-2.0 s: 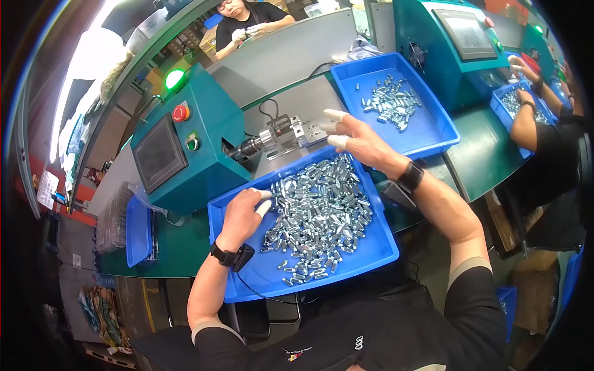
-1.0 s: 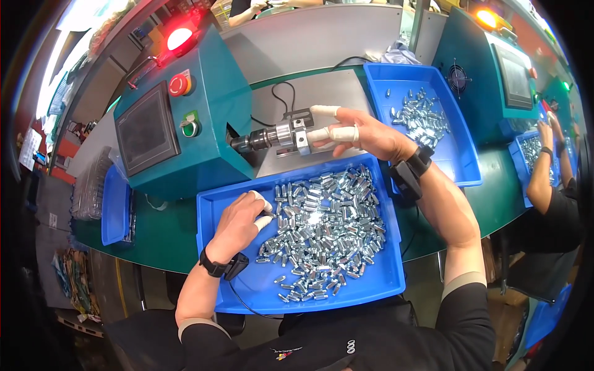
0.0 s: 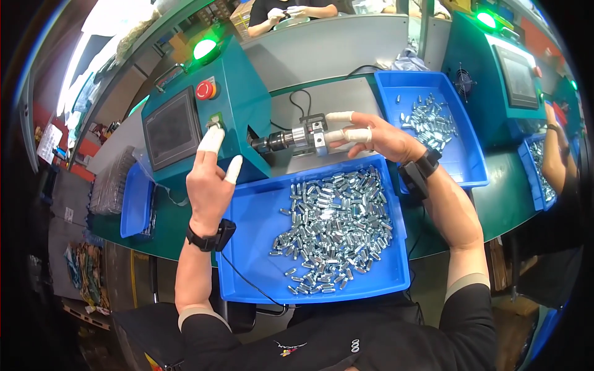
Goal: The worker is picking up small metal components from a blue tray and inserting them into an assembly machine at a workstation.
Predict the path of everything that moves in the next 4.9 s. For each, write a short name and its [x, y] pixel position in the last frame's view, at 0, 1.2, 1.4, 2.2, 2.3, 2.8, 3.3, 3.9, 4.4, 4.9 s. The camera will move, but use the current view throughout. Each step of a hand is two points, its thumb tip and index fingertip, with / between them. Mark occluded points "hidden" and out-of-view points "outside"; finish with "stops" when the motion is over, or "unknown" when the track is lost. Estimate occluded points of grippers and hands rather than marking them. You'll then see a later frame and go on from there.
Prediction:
left hand: [237, 160]/[222, 133] [241, 172]/[229, 147] [238, 162]/[223, 135] [237, 180]/[228, 163] [237, 179]/[228, 159] [237, 164]/[227, 139] stops
right hand: [351, 131]/[329, 114] [343, 137]/[334, 122] [342, 139]/[334, 123] [340, 144]/[333, 126] stops

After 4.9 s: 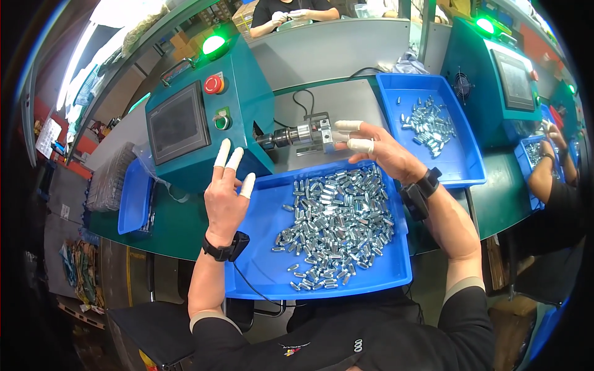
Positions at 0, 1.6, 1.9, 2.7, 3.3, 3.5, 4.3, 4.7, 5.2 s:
sliding metal fixture block: [333, 134] [323, 135] [329, 137] [341, 142] [349, 137] [349, 137] [349, 137] [349, 137] [341, 135]
small silver metal component: hidden hidden hidden [334, 121] [408, 118] hidden hidden hidden hidden
small silver metal component: hidden hidden hidden hidden hidden [291, 203] [333, 125] [331, 125] hidden
right hand: [349, 142]/[337, 125] [331, 147]/[327, 128] unknown

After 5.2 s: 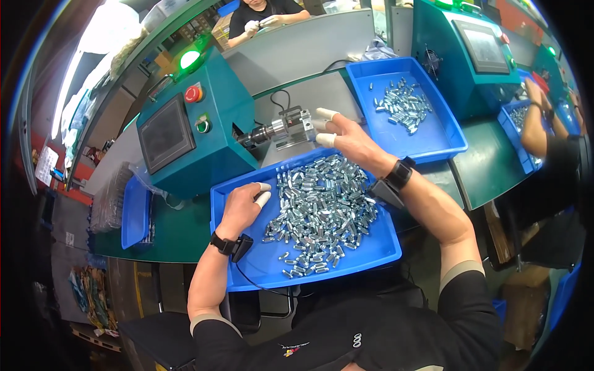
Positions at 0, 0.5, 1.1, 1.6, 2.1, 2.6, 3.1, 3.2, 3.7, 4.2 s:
sliding metal fixture block: [314, 125] [298, 129] [301, 130] [318, 125] stops
small silver metal component: hidden hidden [266, 195] [267, 194] [270, 186] [283, 219] [278, 214] [284, 196] [305, 116] hidden
left hand: [268, 192]/[268, 183] [271, 197]/[271, 187] [271, 200]/[271, 189] [274, 199]/[272, 188] [275, 191]/[274, 182] [280, 226]/[281, 215] [275, 219]/[275, 212] [282, 205]/[282, 197] [299, 119]/[302, 113] [278, 164]/[280, 154]
right hand: [318, 138]/[315, 112] [305, 132]/[301, 116] [314, 121]/[313, 115] [314, 112]/[319, 101] [315, 104]/[312, 82] [398, 104]/[407, 87] [361, 126]/[363, 108] [362, 128]/[363, 111] [359, 133]/[360, 116] [356, 135]/[358, 115]

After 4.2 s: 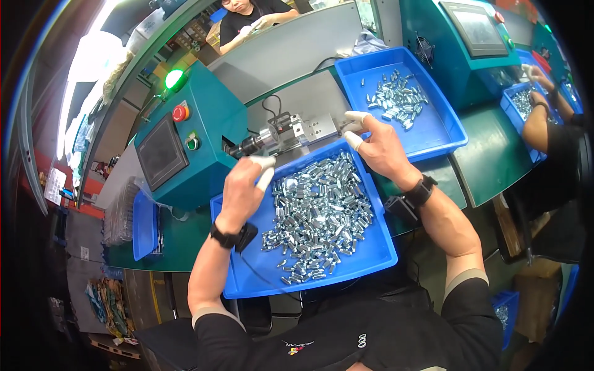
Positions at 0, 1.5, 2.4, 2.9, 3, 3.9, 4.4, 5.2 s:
sliding metal fixture block: [312, 129] [288, 135] [314, 129] [314, 129] [314, 129] [314, 129] [314, 129] [296, 133]
small silver metal component: hidden [257, 207] [267, 224] [276, 216] [279, 199] [293, 121] hidden hidden
left hand: [270, 173]/[270, 163] [264, 211]/[262, 200] [272, 229]/[269, 221] [273, 222]/[273, 213] [275, 206]/[276, 196] [289, 124]/[291, 117] [282, 137]/[285, 129] [265, 208]/[265, 198]
right hand: [346, 136]/[347, 115] [293, 128]/[290, 120] [295, 117]/[296, 91] [378, 97]/[385, 70] [379, 107]/[386, 81] [374, 110]/[377, 98] [355, 123]/[356, 105] [301, 147]/[297, 120]

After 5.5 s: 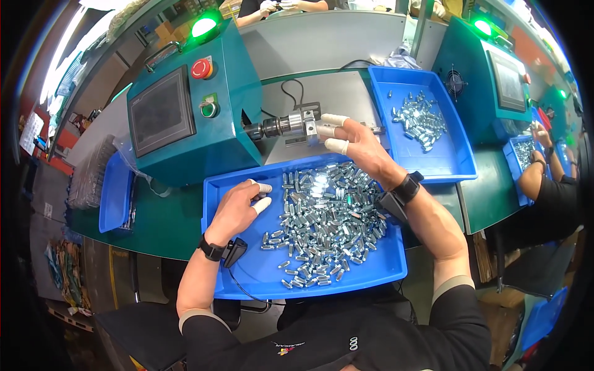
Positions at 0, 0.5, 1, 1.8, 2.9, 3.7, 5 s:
sliding metal fixture block: [316, 128] [318, 128] [320, 127] [343, 127] stops
small silver metal component: [263, 195] [263, 195] [263, 195] [268, 205] [270, 213] [325, 114] hidden
right hand: [327, 144]/[322, 116] [331, 137]/[331, 114] [328, 129]/[332, 108] [398, 102]/[406, 82] [386, 163]/[390, 142] [393, 156]/[396, 144] [386, 153]/[389, 137]

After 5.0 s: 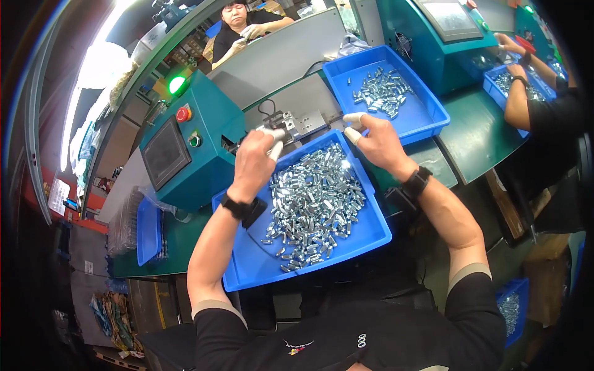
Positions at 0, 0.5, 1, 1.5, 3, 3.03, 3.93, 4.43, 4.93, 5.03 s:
sliding metal fixture block: [304, 124] [296, 126] [282, 132] [281, 132] [303, 124] stops
small silver metal component: hidden hidden [262, 204] [262, 207] [265, 207] [266, 209] [276, 169] [289, 120] stops
left hand: [279, 146]/[281, 136] [264, 205]/[263, 197] [268, 208]/[268, 199] [267, 212]/[267, 202] [269, 211]/[269, 202] [270, 213]/[270, 204] [273, 175]/[272, 167] [284, 123]/[285, 118] stops
right hand: [346, 132]/[345, 117] [302, 136]/[298, 116] [289, 140]/[285, 120] [289, 126]/[283, 119] [323, 98]/[319, 76] [332, 93]/[331, 70] [330, 130]/[329, 108] [325, 139]/[322, 117] stops

